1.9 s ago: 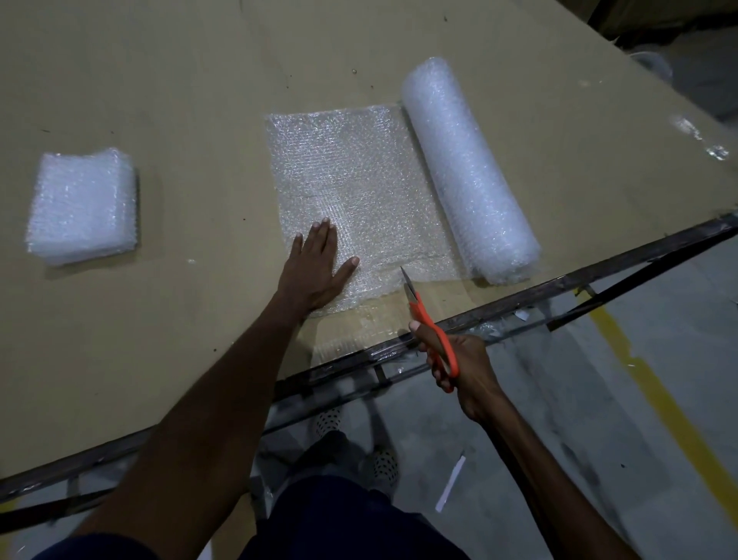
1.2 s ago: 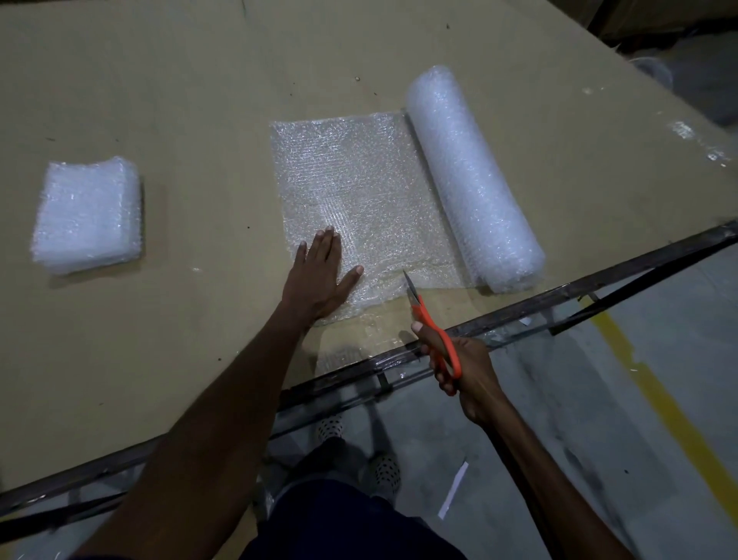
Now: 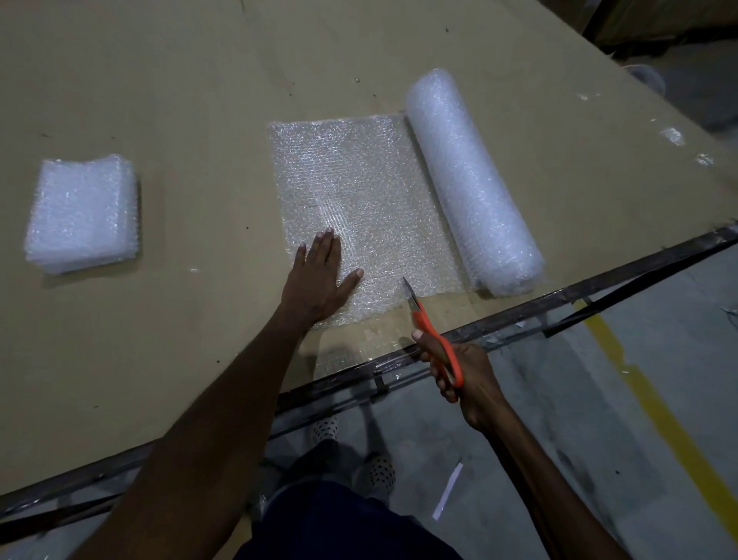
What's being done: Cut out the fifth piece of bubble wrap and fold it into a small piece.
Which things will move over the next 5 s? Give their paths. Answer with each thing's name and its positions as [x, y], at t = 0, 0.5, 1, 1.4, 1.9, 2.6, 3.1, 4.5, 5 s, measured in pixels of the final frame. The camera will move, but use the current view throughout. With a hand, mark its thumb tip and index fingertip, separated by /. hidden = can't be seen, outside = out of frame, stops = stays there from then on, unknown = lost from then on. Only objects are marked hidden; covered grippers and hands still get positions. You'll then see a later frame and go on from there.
orange-handled scissors: [429, 329] [425, 316] [421, 307] [418, 299] [416, 297] [412, 280] [411, 278] [401, 253] [397, 244]
left hand: [357, 272]/[334, 240] [358, 272]/[334, 239] [358, 272]/[334, 239] [358, 273]/[333, 238] [357, 273]/[333, 240] [357, 274]/[333, 240] [358, 273]/[334, 241] [356, 246]/[335, 217] [352, 218]/[335, 189]
right hand: [414, 333]/[420, 356] [409, 319]/[415, 347] [404, 311]/[413, 337] [401, 303]/[411, 330] [399, 301]/[411, 327] [392, 281]/[409, 306] [391, 282]/[410, 307] [383, 256]/[401, 283] [379, 247]/[398, 273]

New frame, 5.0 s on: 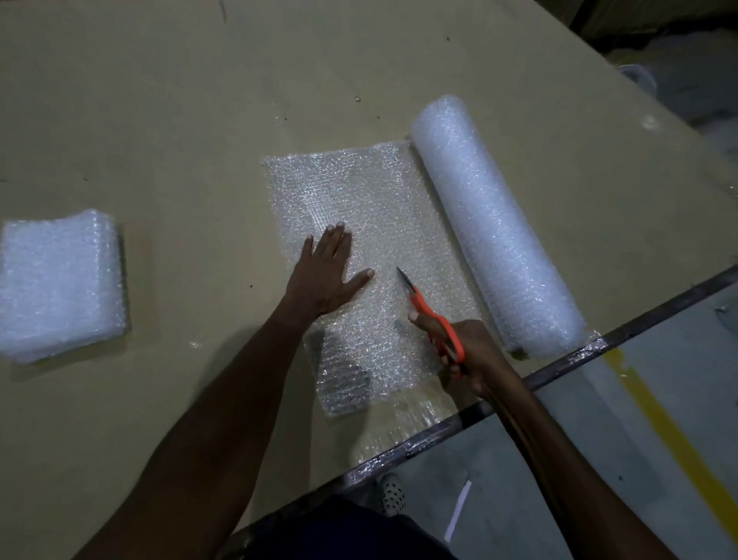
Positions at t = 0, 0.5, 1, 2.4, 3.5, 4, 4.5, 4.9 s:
orange-handled scissors: [427, 311] [420, 303] [419, 300] [415, 292] [408, 279] [402, 266] [399, 258] [394, 250]
right hand: [408, 316]/[428, 342] [403, 304]/[421, 332] [402, 301]/[416, 331] [400, 295]/[417, 324] [391, 279]/[407, 311] [385, 266]/[405, 298] [381, 259]/[402, 288] [376, 249]/[397, 280]

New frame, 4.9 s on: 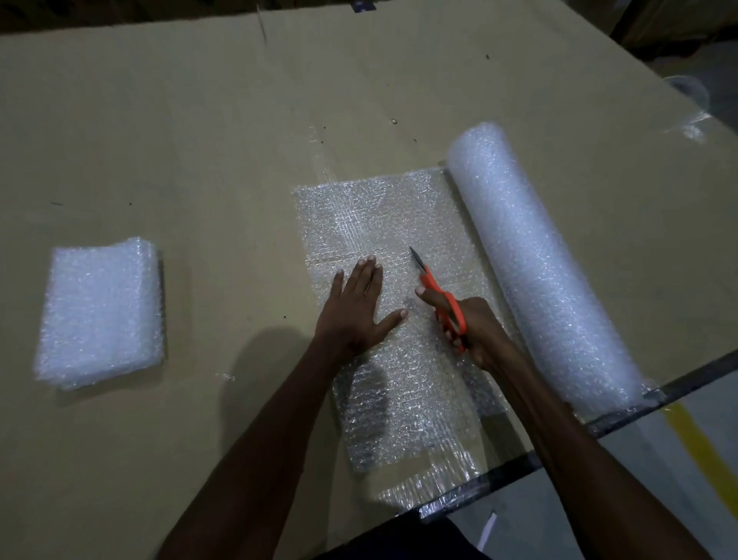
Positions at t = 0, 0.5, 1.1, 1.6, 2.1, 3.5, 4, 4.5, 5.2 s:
orange-handled scissors: [435, 289] [437, 287] [431, 277] [425, 267] [422, 261] [416, 244] [409, 232] [405, 223] [400, 211]
left hand: [403, 310]/[376, 266] [386, 258]/[363, 226] [377, 256]/[353, 223] [377, 255]/[353, 221] [375, 256]/[352, 222] [371, 233]/[346, 201] stops
right hand: [416, 287]/[437, 320] [421, 287]/[441, 321] [415, 281]/[434, 315] [408, 273]/[428, 303] [405, 268]/[424, 296] [399, 251]/[417, 276] [394, 237]/[411, 264] [390, 230]/[408, 254] [385, 217]/[403, 242]

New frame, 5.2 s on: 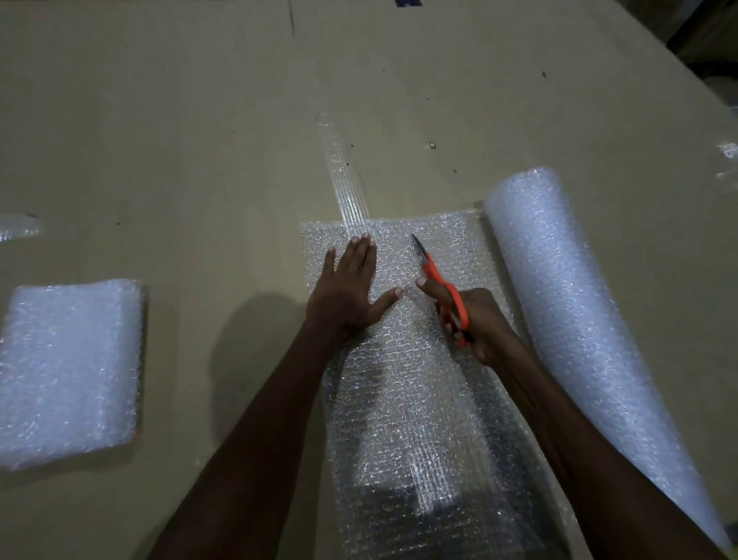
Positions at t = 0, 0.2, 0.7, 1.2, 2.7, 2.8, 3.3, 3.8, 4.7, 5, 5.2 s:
orange-handled scissors: [437, 277] [435, 273] [432, 263] [430, 257] [464, 337] [461, 341] [459, 349] stops
piece of bubble wrap: [390, 381] [390, 380] [390, 377] [390, 373] [369, 430] [368, 436] [368, 410] [348, 388] [331, 409] [332, 421] [338, 421]
left hand: [396, 289]/[369, 245] [397, 290]/[369, 245] [397, 292]/[369, 247] [397, 291]/[370, 246] [380, 385]/[355, 329] [389, 418]/[361, 362] [394, 452]/[363, 384] [349, 482]/[317, 441] [322, 546]/[321, 487] outside/[322, 519] outside/[321, 532]
right hand: [417, 280]/[436, 311] [417, 274]/[432, 309] [413, 266]/[428, 296] [414, 258]/[427, 291] [466, 358]/[476, 363] [464, 363]/[472, 366] [440, 427]/[442, 405] [370, 481]/[384, 397] outside/[384, 510] [388, 517]/[388, 510] [384, 509]/[386, 496]

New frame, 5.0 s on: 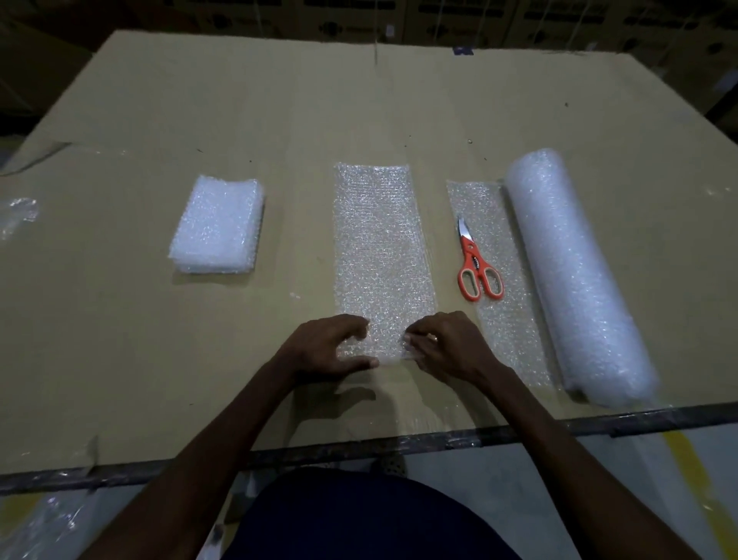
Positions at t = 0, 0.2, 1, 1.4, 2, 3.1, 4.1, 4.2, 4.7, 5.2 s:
piece of bubble wrap: [382, 261] [385, 263] [388, 244] [377, 220] [374, 212] [373, 207] [374, 201] [378, 205] [381, 196] [378, 197]
left hand: [373, 358]/[364, 334] [370, 367]/[361, 345] [361, 278]/[359, 283] [340, 201]/[341, 199] [339, 167]/[336, 166] [362, 220]/[358, 202] [365, 250]/[367, 240] [361, 244]/[366, 236] [353, 185]/[354, 176] [347, 176]/[346, 180]
right hand: [409, 334]/[409, 339] [408, 326]/[409, 328] [420, 278]/[417, 269] [413, 205]/[411, 203] [402, 172]/[404, 173] [376, 219]/[382, 200] [400, 234]/[397, 244] [402, 230]/[397, 237] [414, 191]/[410, 183] [403, 179]/[402, 176]

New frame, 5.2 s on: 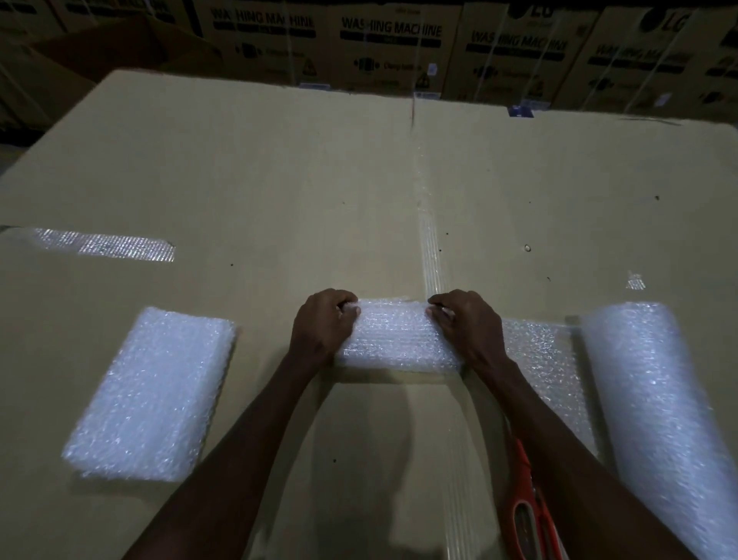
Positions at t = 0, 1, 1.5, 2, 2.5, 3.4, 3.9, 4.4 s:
piece of bubble wrap: [395, 335] [422, 358] [426, 394] [353, 458] [187, 376] [148, 386] [161, 383] [140, 396]
left hand: [355, 308]/[355, 306] [387, 383]/[374, 393] [414, 379]/[389, 347] [327, 435]/[320, 394] [147, 359]/[144, 348] [118, 367]/[112, 322] [132, 389]/[151, 340] [102, 387]/[127, 326]
right hand: [434, 309]/[432, 303] [426, 349]/[437, 352] [438, 393]/[441, 372] [382, 454]/[389, 424] [214, 380]/[231, 366] [157, 377]/[191, 344] [159, 394]/[199, 343] [142, 398]/[194, 331]

